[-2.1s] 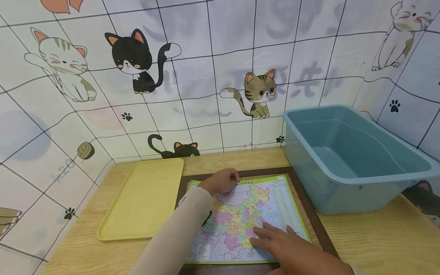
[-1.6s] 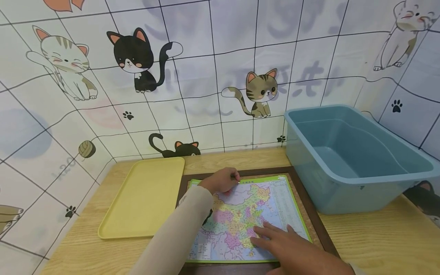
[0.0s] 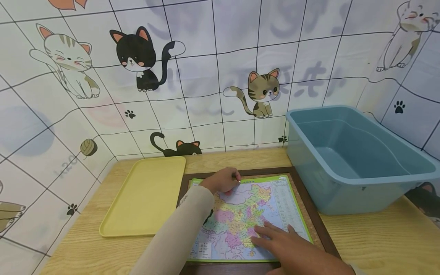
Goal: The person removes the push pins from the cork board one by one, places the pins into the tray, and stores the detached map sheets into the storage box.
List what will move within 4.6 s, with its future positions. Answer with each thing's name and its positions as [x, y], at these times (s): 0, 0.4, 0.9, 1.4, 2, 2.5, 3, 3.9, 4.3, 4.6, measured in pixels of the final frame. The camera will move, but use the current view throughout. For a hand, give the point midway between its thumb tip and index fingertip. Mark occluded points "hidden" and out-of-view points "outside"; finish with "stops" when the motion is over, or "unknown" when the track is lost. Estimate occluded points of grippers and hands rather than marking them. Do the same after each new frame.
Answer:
small metal push pin: [239, 181] [239, 181] [240, 181] [239, 182] [239, 182] [239, 182] [237, 182] [223, 176] [214, 175] [206, 175]
left hand: [242, 183] [242, 183] [243, 184] [243, 184] [243, 184] [242, 184] [241, 184] [226, 177] [217, 177] [209, 177]

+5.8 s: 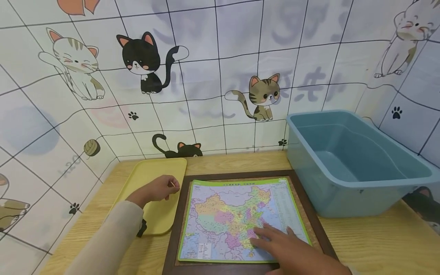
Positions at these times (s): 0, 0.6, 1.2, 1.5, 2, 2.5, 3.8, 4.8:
left hand: [180, 190] [179, 194] [177, 194] [176, 194] [186, 193] [190, 192] [192, 203] [198, 196]

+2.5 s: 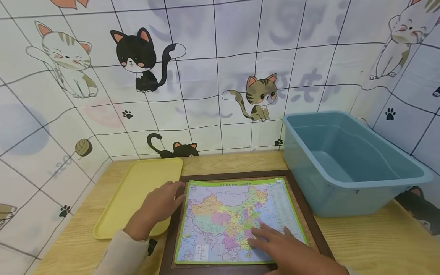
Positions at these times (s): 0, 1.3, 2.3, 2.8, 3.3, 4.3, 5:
left hand: [187, 193] [188, 204] [195, 197] [201, 191] [203, 190] [202, 187] [204, 185]

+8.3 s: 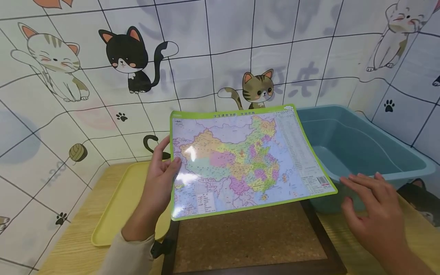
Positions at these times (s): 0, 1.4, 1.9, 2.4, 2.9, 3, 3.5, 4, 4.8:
green-bordered map sheet: [244, 161] [264, 151] [271, 150] [279, 150] [285, 150] [287, 149] [295, 150] [302, 149] [310, 150]
left hand: [178, 146] [204, 132] [211, 133] [222, 132] [228, 132] [229, 132] [238, 133] [246, 131] [260, 128]

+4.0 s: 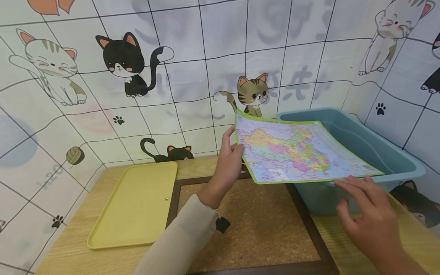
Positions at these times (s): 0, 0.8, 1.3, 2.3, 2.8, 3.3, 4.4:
green-bordered map sheet: [294, 151] [302, 152] [306, 152] [308, 151] [308, 151] [310, 150] [310, 157]
left hand: [240, 133] [253, 131] [262, 130] [272, 127] [278, 126] [286, 125] [286, 128]

